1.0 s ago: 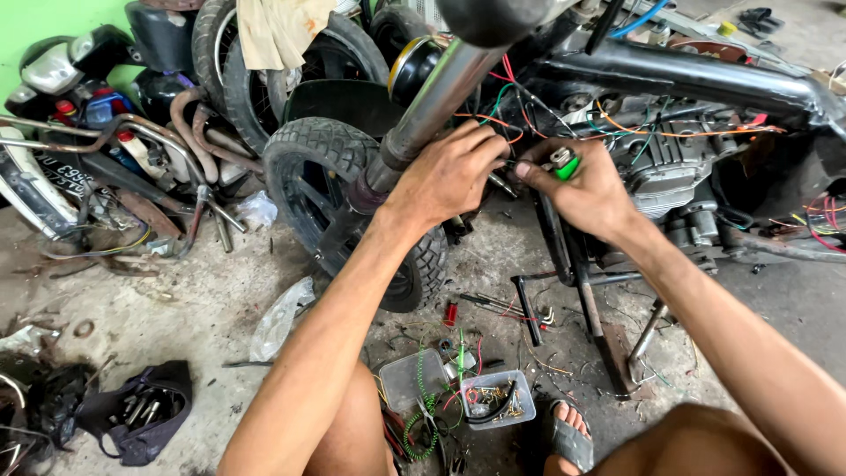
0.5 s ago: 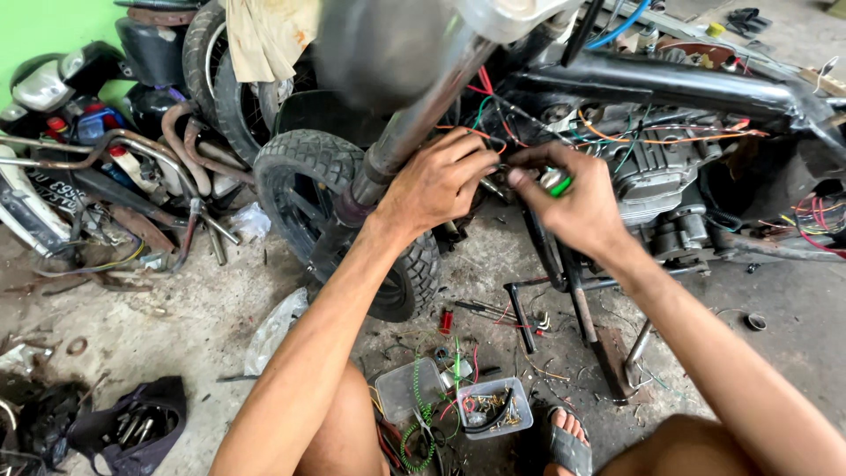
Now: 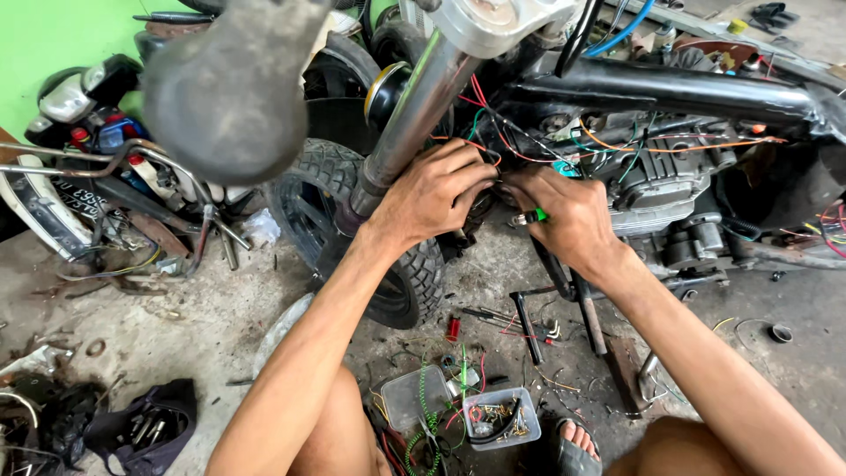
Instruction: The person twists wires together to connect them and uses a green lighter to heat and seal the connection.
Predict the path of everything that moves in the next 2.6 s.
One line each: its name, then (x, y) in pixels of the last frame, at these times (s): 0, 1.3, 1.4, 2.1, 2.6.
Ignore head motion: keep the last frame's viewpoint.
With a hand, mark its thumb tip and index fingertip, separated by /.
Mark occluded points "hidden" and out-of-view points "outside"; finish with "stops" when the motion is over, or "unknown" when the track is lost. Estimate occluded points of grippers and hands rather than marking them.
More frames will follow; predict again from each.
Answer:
green lighter: (531, 217) (525, 222) (526, 221) (535, 223) (583, 269)
black-sleeved wire bundle: (501, 185) (500, 185) (500, 185) (503, 192) (477, 215)
left hand: (491, 178)/(495, 179) (496, 175)/(498, 173) (494, 176)/(499, 174) (497, 179)/(495, 177) (425, 202)/(440, 183)
right hand: (512, 191)/(509, 185) (519, 188)/(515, 187) (522, 193)/(516, 189) (521, 198)/(519, 192) (557, 251)/(561, 248)

